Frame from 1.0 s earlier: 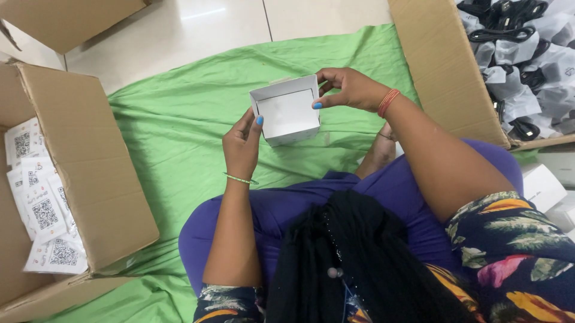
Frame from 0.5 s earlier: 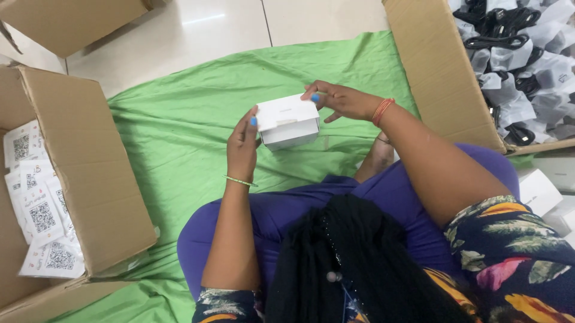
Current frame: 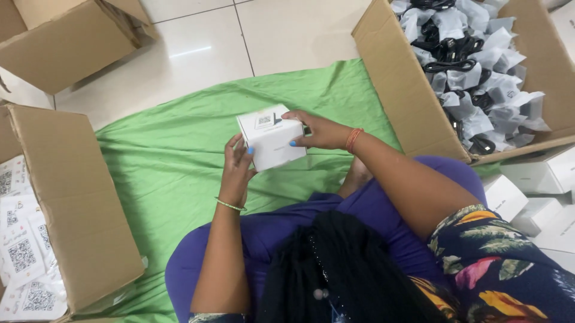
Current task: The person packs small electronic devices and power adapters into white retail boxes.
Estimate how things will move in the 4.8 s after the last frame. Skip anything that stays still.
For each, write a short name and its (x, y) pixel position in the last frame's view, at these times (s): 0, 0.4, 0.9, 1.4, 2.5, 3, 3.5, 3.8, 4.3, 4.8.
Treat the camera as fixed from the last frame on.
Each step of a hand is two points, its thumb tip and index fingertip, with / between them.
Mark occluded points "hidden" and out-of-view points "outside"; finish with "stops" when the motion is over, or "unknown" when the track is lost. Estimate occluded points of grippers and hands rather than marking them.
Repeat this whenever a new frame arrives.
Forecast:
white JioVoiceBox retail box: (271, 137) (265, 135) (259, 107) (495, 72) outside outside hidden hidden hidden hidden
left hand: (254, 151)/(242, 135) (260, 163)/(247, 152) (250, 141)/(233, 128) (395, 137)/(370, 89) outside outside (287, 162)/(270, 127) (157, 256)/(118, 244) outside outside
right hand: (294, 145)/(282, 116) (287, 154)/(296, 123) (285, 119)/(287, 98) (484, 103)/(489, 75) outside outside (290, 171)/(274, 143) (143, 275)/(98, 272) outside outside

